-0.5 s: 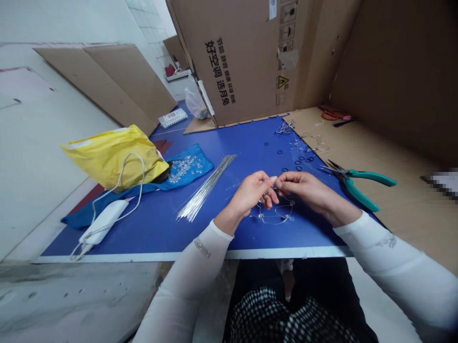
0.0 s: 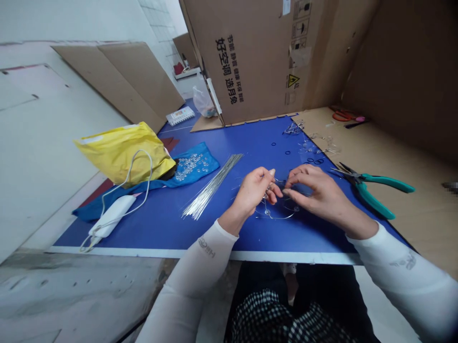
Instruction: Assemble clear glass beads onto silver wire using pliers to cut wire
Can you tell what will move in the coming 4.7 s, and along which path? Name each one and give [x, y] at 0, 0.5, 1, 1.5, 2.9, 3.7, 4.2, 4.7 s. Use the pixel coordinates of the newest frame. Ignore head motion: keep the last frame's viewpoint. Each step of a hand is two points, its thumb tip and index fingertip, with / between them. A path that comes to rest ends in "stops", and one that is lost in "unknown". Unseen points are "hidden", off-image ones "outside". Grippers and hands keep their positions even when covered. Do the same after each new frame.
bent silver wire with clear beads: [281, 200] [290, 201] [284, 198] [283, 195] [294, 179] [282, 164] [283, 167] [286, 163]
left hand: [277, 169]/[273, 180] [284, 177]/[281, 183] [279, 172]/[277, 178] [273, 167]/[273, 175] [285, 175]/[282, 178] [270, 165]/[269, 167] [272, 165]/[270, 168] [277, 165]/[271, 168]
right hand: [287, 188]/[288, 188] [294, 174]/[295, 183] [291, 178]/[293, 184] [287, 183]/[286, 184] [309, 160]/[305, 158] [297, 171]/[298, 164] [297, 168]/[294, 162] [293, 176]/[292, 172]

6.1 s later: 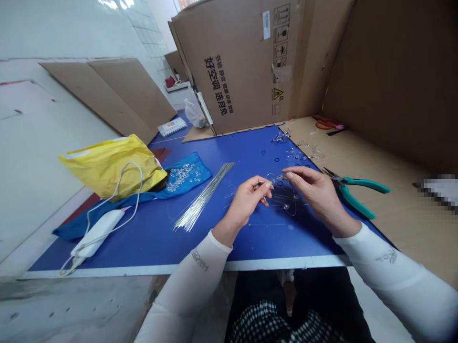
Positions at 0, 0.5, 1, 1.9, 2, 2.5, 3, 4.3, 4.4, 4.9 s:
bent silver wire with clear beads: [281, 193] [279, 197] [269, 188] [270, 188] [269, 185] [262, 179] [272, 182] [264, 176] stops
left hand: [273, 182]/[272, 188] [273, 183]/[274, 190] [257, 173]/[260, 179] [255, 172]/[257, 177] [252, 171]/[254, 175] [245, 170]/[246, 173] [250, 171]/[253, 174] [245, 171]/[247, 174] stops
right hand: [286, 174]/[284, 173] [280, 180]/[281, 181] [282, 177]/[279, 177] [285, 176]/[282, 174] [290, 170]/[287, 171] [271, 191]/[275, 195] [286, 174]/[285, 179] [279, 184]/[277, 181] stops

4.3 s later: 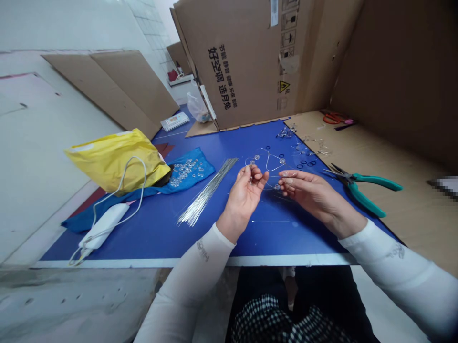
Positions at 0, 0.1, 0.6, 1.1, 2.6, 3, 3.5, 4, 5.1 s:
bent silver wire with clear beads: [269, 171] [269, 172] [269, 172] [272, 171] [282, 192] stops
left hand: [248, 166]/[251, 169] [249, 167]/[251, 168] [248, 167]/[251, 168] [254, 167]/[256, 168] [277, 178]/[277, 180] [280, 181]/[277, 178] [277, 181]/[277, 182] stops

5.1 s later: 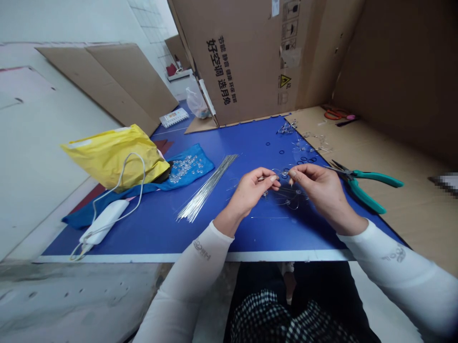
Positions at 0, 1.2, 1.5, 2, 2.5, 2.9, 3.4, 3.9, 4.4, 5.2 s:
bent silver wire with clear beads: [283, 191] [283, 193] [282, 195] [283, 194] [286, 184] [282, 191] [284, 196] [282, 179] [281, 185] [282, 197]
left hand: [277, 177]/[276, 178] [277, 181]/[276, 185] [278, 183]/[277, 187] [278, 177]/[278, 184] [273, 174]/[274, 179] [277, 178]/[276, 183] [278, 178]/[276, 183] [263, 170]/[264, 172] [269, 168]/[270, 163] [276, 178]/[276, 180]
right hand: [288, 171]/[289, 177] [288, 177]/[284, 177] [282, 182]/[280, 181] [284, 179]/[285, 181] [290, 169]/[293, 171] [283, 179]/[283, 166] [284, 176]/[283, 173] [290, 166]/[289, 173] [288, 173]/[289, 182] [280, 181]/[282, 185]

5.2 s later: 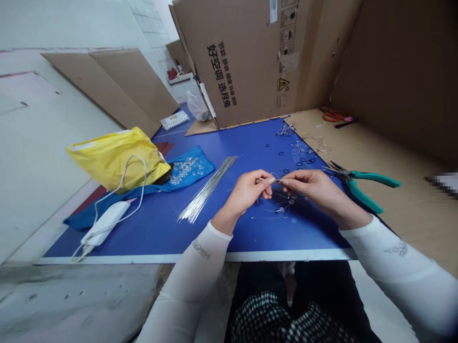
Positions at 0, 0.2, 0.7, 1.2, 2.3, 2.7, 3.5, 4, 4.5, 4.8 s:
bent silver wire with clear beads: [281, 197] [274, 190] [275, 189] [276, 186] [277, 197] [275, 196] [280, 201] stops
left hand: [276, 179]/[276, 180] [272, 172]/[270, 175] [269, 167]/[267, 173] [265, 167]/[264, 172] [269, 171]/[274, 175] [266, 167]/[269, 173] [276, 185]/[276, 189] [269, 178]/[270, 183] [272, 179]/[272, 184] [273, 179]/[271, 184]
right hand: [280, 182]/[281, 185] [284, 179]/[279, 175] [284, 174]/[283, 179] [285, 176]/[285, 180] [282, 179]/[283, 187] [281, 178]/[283, 189] [278, 186]/[282, 192] [286, 172]/[280, 180] [281, 180]/[280, 182] [279, 182]/[281, 186]

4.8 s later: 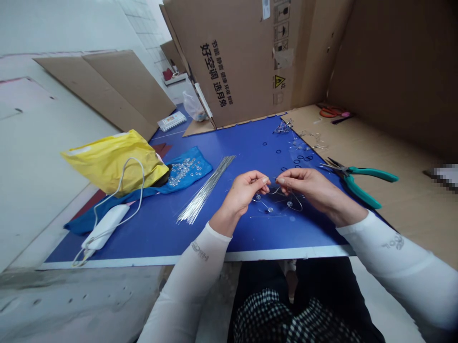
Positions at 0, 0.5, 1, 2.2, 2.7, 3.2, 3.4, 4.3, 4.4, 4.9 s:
bent silver wire with clear beads: [276, 198] [273, 192] [274, 193] [274, 191] [273, 192] [271, 191] [270, 191] [266, 183] stops
left hand: [270, 178]/[268, 183] [262, 172]/[262, 177] [267, 174]/[264, 179] [266, 174]/[267, 173] [268, 175]/[266, 179] [262, 173]/[260, 176] [260, 172]/[259, 175] [255, 168]/[254, 171] stops
right hand: [275, 180]/[278, 185] [281, 171]/[280, 178] [279, 175]/[283, 181] [280, 175]/[281, 183] [279, 179]/[280, 184] stops

